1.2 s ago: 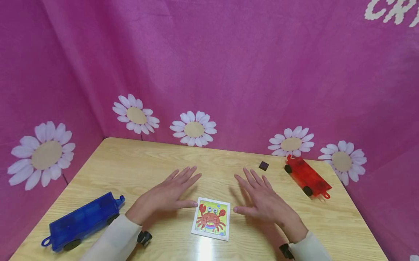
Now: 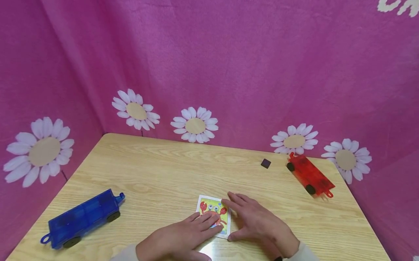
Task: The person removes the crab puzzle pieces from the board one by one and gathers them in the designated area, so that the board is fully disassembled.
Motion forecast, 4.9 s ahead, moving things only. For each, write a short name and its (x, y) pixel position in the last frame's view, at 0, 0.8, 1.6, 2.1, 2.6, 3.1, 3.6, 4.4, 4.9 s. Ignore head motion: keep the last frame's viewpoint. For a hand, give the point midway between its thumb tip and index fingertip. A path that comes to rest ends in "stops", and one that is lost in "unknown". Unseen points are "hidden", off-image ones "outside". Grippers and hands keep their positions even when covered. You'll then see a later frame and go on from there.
yellow puzzle piece with red claw: (204, 205) (204, 205) (204, 205) (204, 205) (203, 204) (203, 203) (203, 204) (223, 195) (248, 193)
right hand: (226, 214) (224, 198) (212, 193) (210, 195) (208, 195) (207, 194) (206, 194) (226, 186) (248, 184)

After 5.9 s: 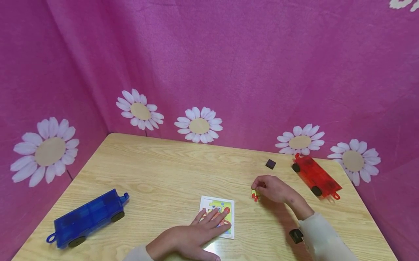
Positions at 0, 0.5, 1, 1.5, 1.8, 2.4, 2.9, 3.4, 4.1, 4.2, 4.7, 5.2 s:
right hand: (255, 187) (245, 187) (225, 196) (222, 197) (222, 196) (221, 197) (219, 199) (218, 198) (216, 196) (216, 196) (216, 197) (218, 191)

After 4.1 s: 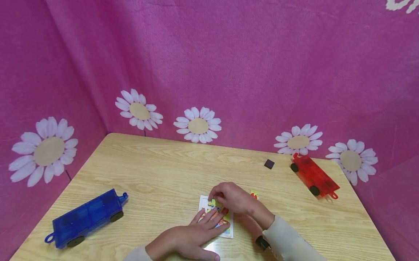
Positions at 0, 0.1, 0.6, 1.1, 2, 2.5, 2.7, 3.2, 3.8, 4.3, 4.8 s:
yellow puzzle piece with crab eyes: (214, 204) (214, 204) (215, 204) (217, 199) (267, 195) (272, 196) stops
right hand: (215, 196) (215, 196) (215, 196) (217, 191) (264, 188) (270, 190) (269, 189) (263, 188) (231, 199) (227, 202) (226, 202)

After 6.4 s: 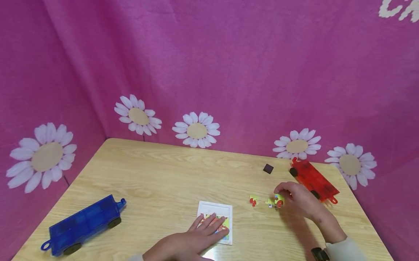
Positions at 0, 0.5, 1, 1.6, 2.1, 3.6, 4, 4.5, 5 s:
yellow puzzle piece with red claw: (279, 201) (293, 204) stops
right hand: (277, 191) (289, 196) (287, 196) (255, 198) (215, 207) (207, 212) (206, 211) (206, 211) (211, 205)

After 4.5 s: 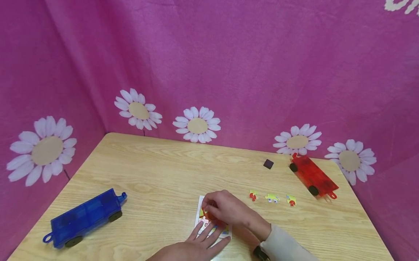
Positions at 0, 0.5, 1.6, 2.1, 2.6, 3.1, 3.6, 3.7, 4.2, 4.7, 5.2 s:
yellow puzzle piece with crab legs: (204, 214) (208, 209) (257, 211) (256, 212) hidden hidden hidden hidden hidden hidden (256, 213)
puzzle piece with red crab body: (213, 217) (213, 217) (213, 217) (213, 217) (213, 217) (213, 217) (214, 215) (214, 215) (215, 215) (218, 209) (244, 209)
right hand: (207, 205) (211, 199) (258, 204) (253, 201) (227, 203) (217, 207) (219, 208) (219, 207) (216, 203) (220, 197) (246, 197)

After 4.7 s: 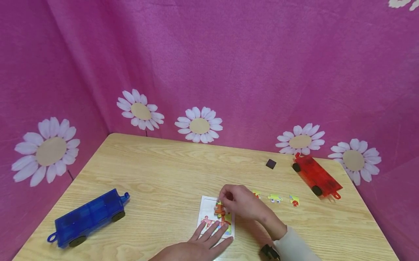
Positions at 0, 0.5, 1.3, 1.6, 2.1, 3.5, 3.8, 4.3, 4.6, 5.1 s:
puzzle piece with red crab body: (220, 209) (247, 210) (282, 216) (280, 216) hidden (280, 215) (280, 215) (280, 215) (280, 215) hidden
yellow puzzle piece with crab legs: (227, 217) (227, 217) (227, 217) (227, 217) (227, 217) (225, 218) (225, 218) (225, 218) (225, 217) (252, 214)
right hand: (223, 197) (248, 197) (282, 205) (280, 204) (252, 205) (225, 207) (226, 208) (226, 208) (225, 207) (252, 204)

